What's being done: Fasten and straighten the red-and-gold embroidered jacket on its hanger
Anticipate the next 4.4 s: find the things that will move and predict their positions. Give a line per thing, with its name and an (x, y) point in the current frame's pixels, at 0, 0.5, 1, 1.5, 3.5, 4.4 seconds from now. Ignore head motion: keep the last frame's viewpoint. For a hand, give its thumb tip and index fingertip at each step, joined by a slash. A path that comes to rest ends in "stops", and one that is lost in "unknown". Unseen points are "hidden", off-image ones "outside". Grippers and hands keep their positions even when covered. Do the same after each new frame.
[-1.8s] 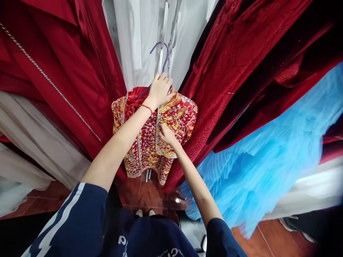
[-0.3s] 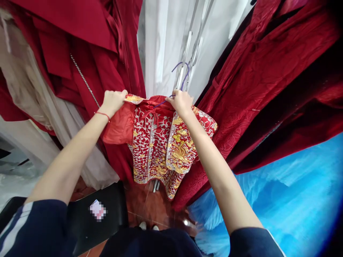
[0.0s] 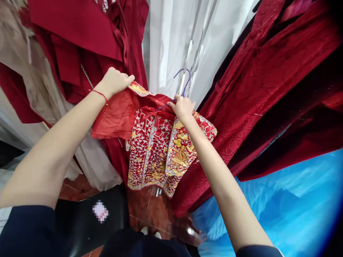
red-and-gold embroidered jacket: (170, 136) (172, 138) (170, 139) (171, 144) (171, 141) (167, 128)
left hand: (130, 77)/(130, 84) (155, 127)/(153, 128) (159, 147)/(153, 145) (156, 164)/(156, 164) (143, 127)/(138, 129) (168, 95)/(166, 100)
right hand: (167, 102)/(173, 100) (169, 99)/(173, 99) (170, 103)/(175, 99) (170, 102)/(175, 100) (165, 106)/(174, 98) (189, 103)/(188, 103)

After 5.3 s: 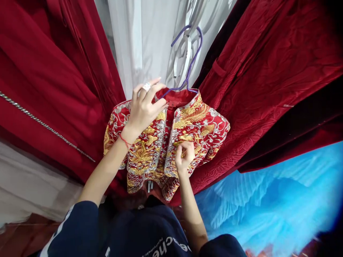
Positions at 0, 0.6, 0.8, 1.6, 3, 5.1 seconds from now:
right hand: (181, 147)/(179, 148) (164, 173)/(163, 176) (167, 173)/(167, 175) (161, 181)/(159, 181) (165, 184)/(167, 182) (157, 188)/(159, 198)

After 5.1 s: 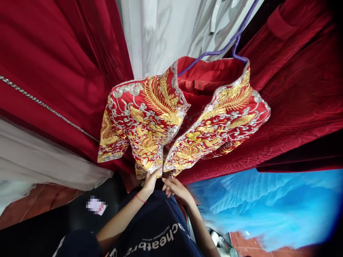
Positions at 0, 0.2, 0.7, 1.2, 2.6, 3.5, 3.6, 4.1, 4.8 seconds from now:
red-and-gold embroidered jacket: (177, 125) (178, 125) (180, 123) (181, 122) (176, 128) (173, 135) (175, 136) (181, 138) (185, 135)
left hand: (161, 169)/(159, 164) (162, 169)/(160, 163) (160, 170)/(157, 163) (158, 170)/(157, 163) (163, 179)/(163, 175) (162, 172)/(160, 175) (159, 173)/(160, 171) (132, 90)/(130, 83) (157, 83)/(153, 73)
right hand: (163, 175)/(164, 184) (166, 170)/(167, 173) (163, 169)/(164, 170) (161, 170)/(160, 166) (179, 158)/(177, 156) (190, 119)/(188, 111) (199, 118)/(200, 109) (255, 105)/(248, 103) (256, 97)/(267, 69)

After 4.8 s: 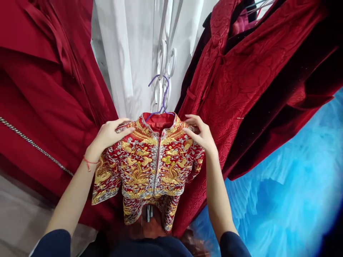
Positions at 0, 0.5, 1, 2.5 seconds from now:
left hand: (133, 129)/(132, 123) (152, 110)/(146, 120) (116, 140)/(112, 139) (101, 155)/(101, 149)
right hand: (183, 129)/(184, 117) (185, 121)/(183, 115) (197, 145)/(198, 140) (208, 188)/(214, 196)

